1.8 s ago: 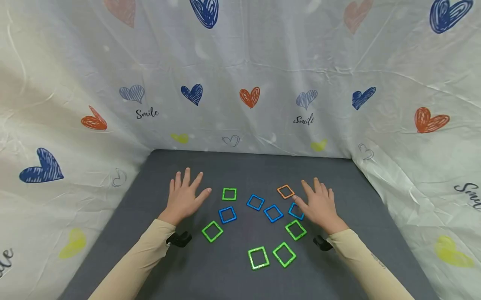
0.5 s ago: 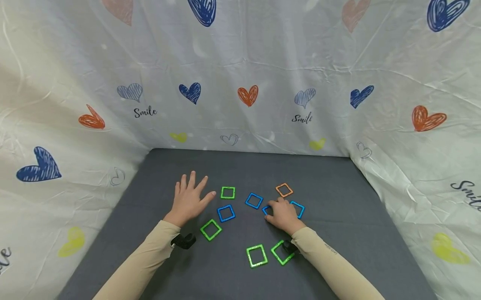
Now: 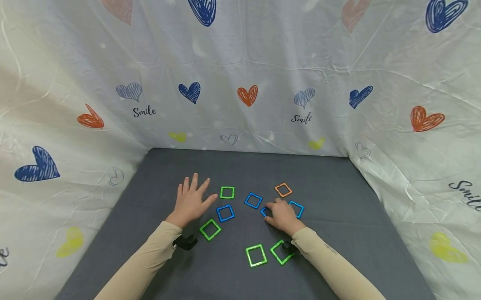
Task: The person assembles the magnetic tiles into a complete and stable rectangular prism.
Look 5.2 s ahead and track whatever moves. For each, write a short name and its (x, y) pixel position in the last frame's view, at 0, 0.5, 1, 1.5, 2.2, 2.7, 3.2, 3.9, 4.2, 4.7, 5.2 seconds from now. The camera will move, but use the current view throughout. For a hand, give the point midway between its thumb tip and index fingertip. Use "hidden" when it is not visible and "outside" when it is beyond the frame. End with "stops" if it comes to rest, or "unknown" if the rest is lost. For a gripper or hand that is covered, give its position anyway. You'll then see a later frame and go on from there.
blue square magnetic tile: (270, 212) (263, 221) stops
blue square magnetic tile: (225, 213) (225, 213) (225, 213) (226, 213) (228, 214) (237, 218) (243, 220) stops
right hand: (264, 213) (258, 223) stops

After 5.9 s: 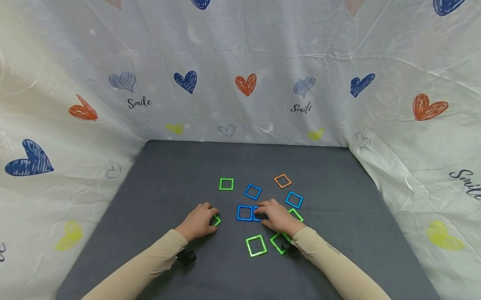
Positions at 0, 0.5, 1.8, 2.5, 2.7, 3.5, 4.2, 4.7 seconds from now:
green square magnetic tile: (210, 221) (211, 220) (224, 208) (232, 207) (234, 207) stops
left hand: (216, 222) (215, 222) (228, 209) (235, 208) (236, 209) (237, 212) (238, 212) (239, 209)

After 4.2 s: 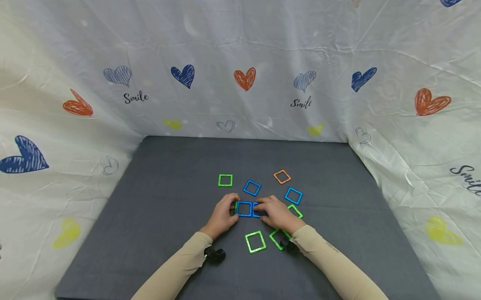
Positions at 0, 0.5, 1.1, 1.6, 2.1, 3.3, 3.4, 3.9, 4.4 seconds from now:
right hand: (255, 214) (255, 214) (255, 214) (255, 214) (252, 199) (246, 189) (246, 190) (247, 186) (249, 181)

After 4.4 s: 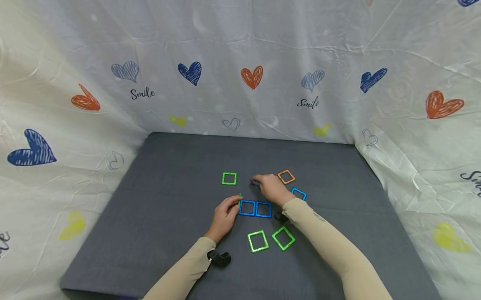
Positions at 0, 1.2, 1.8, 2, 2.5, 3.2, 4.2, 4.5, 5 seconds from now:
blue magnetic tile with reddish back: (259, 184) (249, 193) stops
right hand: (253, 181) (244, 190) (242, 192) (242, 192) (243, 192) (246, 188) (279, 174) stops

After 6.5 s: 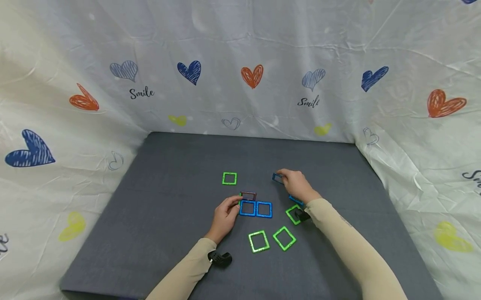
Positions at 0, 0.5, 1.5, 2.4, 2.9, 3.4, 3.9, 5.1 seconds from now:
orange magnetic tile with blue back: (279, 178) (271, 187) (267, 194) stops
right hand: (278, 175) (270, 182) (265, 190) (263, 193) (263, 192) (263, 193) (263, 193) (289, 188)

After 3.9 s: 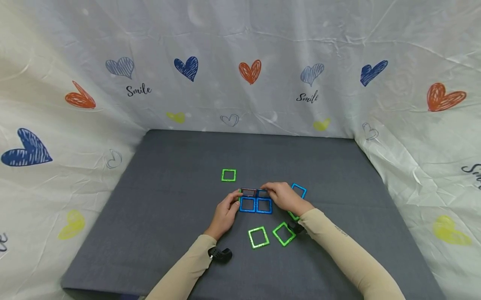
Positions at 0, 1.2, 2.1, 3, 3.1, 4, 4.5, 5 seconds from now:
blue square magnetic tile: (298, 192) (298, 190) (298, 191) (301, 182) (302, 182) (294, 184) (286, 188) (280, 192)
right hand: (262, 189) (288, 185) (292, 192) (297, 180) (298, 179) (290, 180) (285, 181) (280, 185)

